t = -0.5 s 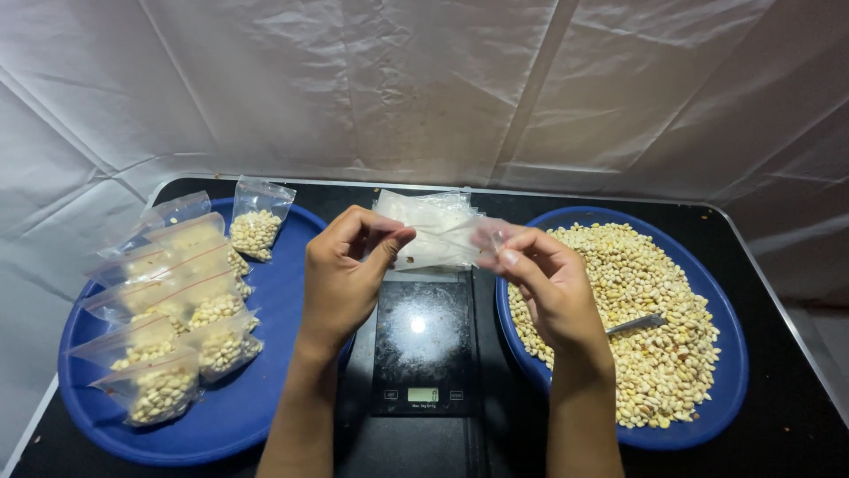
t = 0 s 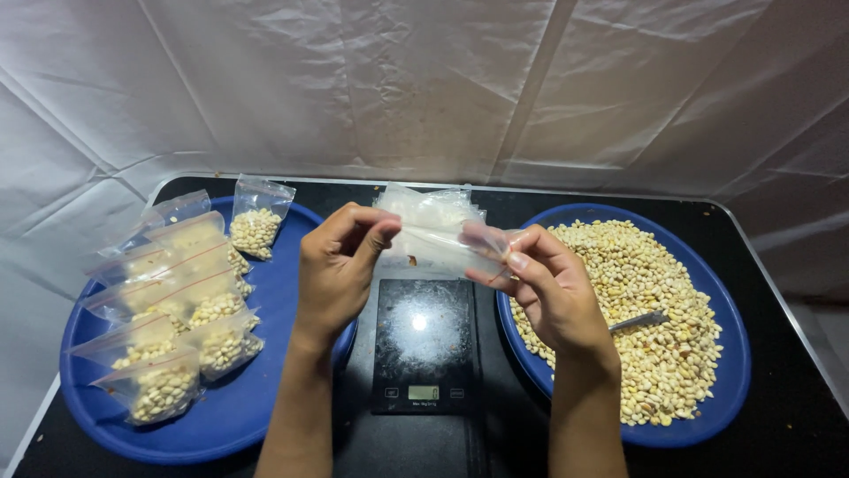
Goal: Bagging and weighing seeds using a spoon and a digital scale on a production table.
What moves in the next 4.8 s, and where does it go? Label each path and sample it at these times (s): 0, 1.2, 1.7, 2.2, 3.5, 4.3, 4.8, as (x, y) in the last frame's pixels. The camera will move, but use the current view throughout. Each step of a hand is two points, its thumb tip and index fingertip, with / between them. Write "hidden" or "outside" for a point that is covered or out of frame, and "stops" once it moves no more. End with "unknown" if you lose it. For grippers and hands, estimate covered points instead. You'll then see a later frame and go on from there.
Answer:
clear zip bag with red seal line: (444, 246) (457, 258) (455, 251) (452, 253) (465, 242) (469, 272) (426, 259)
left hand: (402, 219)/(402, 224) (424, 235)/(419, 216) (419, 228)/(420, 214) (410, 218)/(407, 226) (421, 237)/(412, 249) (492, 290)/(474, 230) (471, 281)/(416, 216)
right hand: (512, 252)/(506, 259) (533, 261)/(522, 262) (533, 254)/(520, 256) (525, 253)/(515, 257) (559, 234)/(551, 231) (515, 268)/(492, 279) (681, 309)/(710, 317)

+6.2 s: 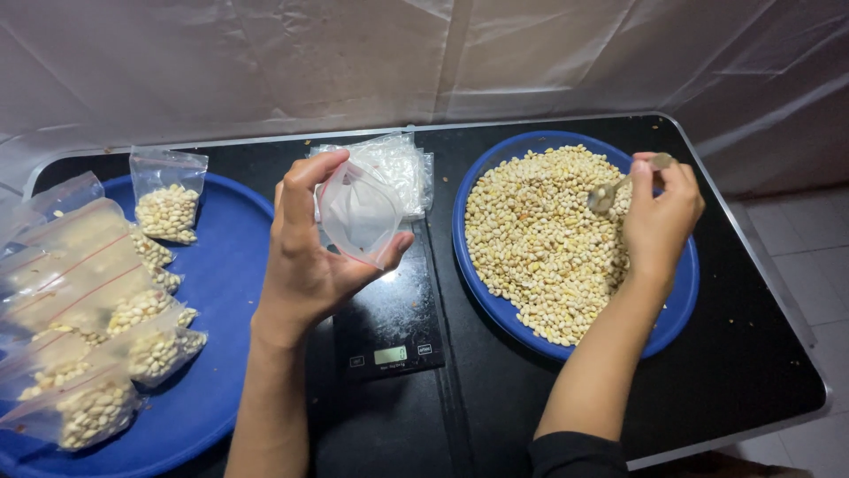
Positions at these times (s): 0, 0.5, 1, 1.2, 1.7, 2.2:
clear zip bag with red seal line: (359, 212) (364, 214) (379, 209) (392, 208) (428, 222) (402, 228)
metal spoon: (626, 182) (607, 201) (608, 207) (613, 202) (563, 178) (410, 242)
left hand: (409, 238)/(341, 159) (414, 241)/(355, 164) (419, 230)/(371, 170) (433, 245)/(383, 175) (452, 251)/(423, 198) (429, 242)/(399, 196)
right hand: (646, 167)/(634, 163) (615, 184)/(607, 192) (630, 189)/(622, 194) (633, 184)/(627, 186) (579, 151)/(575, 151) (426, 236)/(416, 219)

